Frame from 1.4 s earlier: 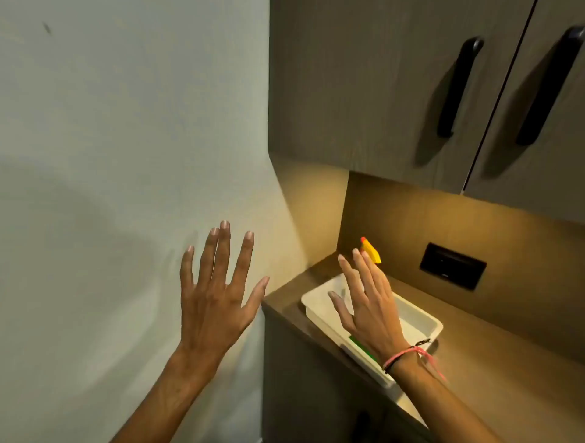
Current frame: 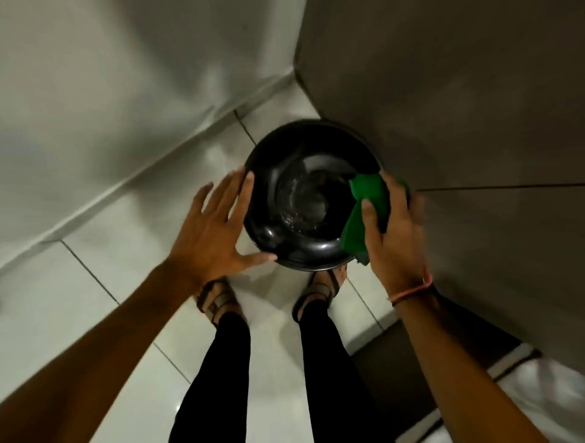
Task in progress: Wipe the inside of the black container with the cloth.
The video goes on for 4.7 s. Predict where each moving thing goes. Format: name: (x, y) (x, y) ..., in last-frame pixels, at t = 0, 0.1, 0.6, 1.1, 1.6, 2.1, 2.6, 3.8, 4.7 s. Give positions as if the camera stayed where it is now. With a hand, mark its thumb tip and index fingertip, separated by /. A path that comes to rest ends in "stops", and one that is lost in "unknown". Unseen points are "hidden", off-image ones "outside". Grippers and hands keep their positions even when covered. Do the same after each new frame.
green cloth: (370, 216) (364, 210) (321, 186) (341, 181) (342, 176) (349, 226) (373, 205) (334, 236) (303, 232)
left hand: (277, 255)/(246, 175) (280, 250)/(255, 170) (290, 247)/(270, 161) (291, 248)/(271, 162) (295, 249)/(275, 165) (290, 251)/(270, 165) (293, 247)/(274, 162) (292, 248)/(276, 162) (324, 245)/(317, 212)
right hand: (366, 202)/(382, 172) (355, 199)/(373, 173) (292, 171)/(321, 140) (321, 164)/(346, 137) (316, 163)/(334, 133) (353, 216)/(378, 195) (378, 187)/(389, 163) (307, 221)/(330, 197) (330, 176)/(336, 144)

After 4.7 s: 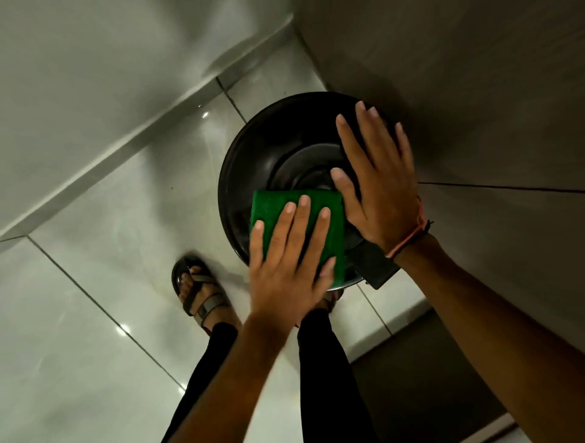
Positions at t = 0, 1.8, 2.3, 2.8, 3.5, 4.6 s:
green cloth: (298, 236) hidden (267, 131) (254, 225) (269, 231) (290, 240)
right hand: (336, 161)/(346, 114) (321, 170)/(347, 112) (324, 168)/(349, 113) stops

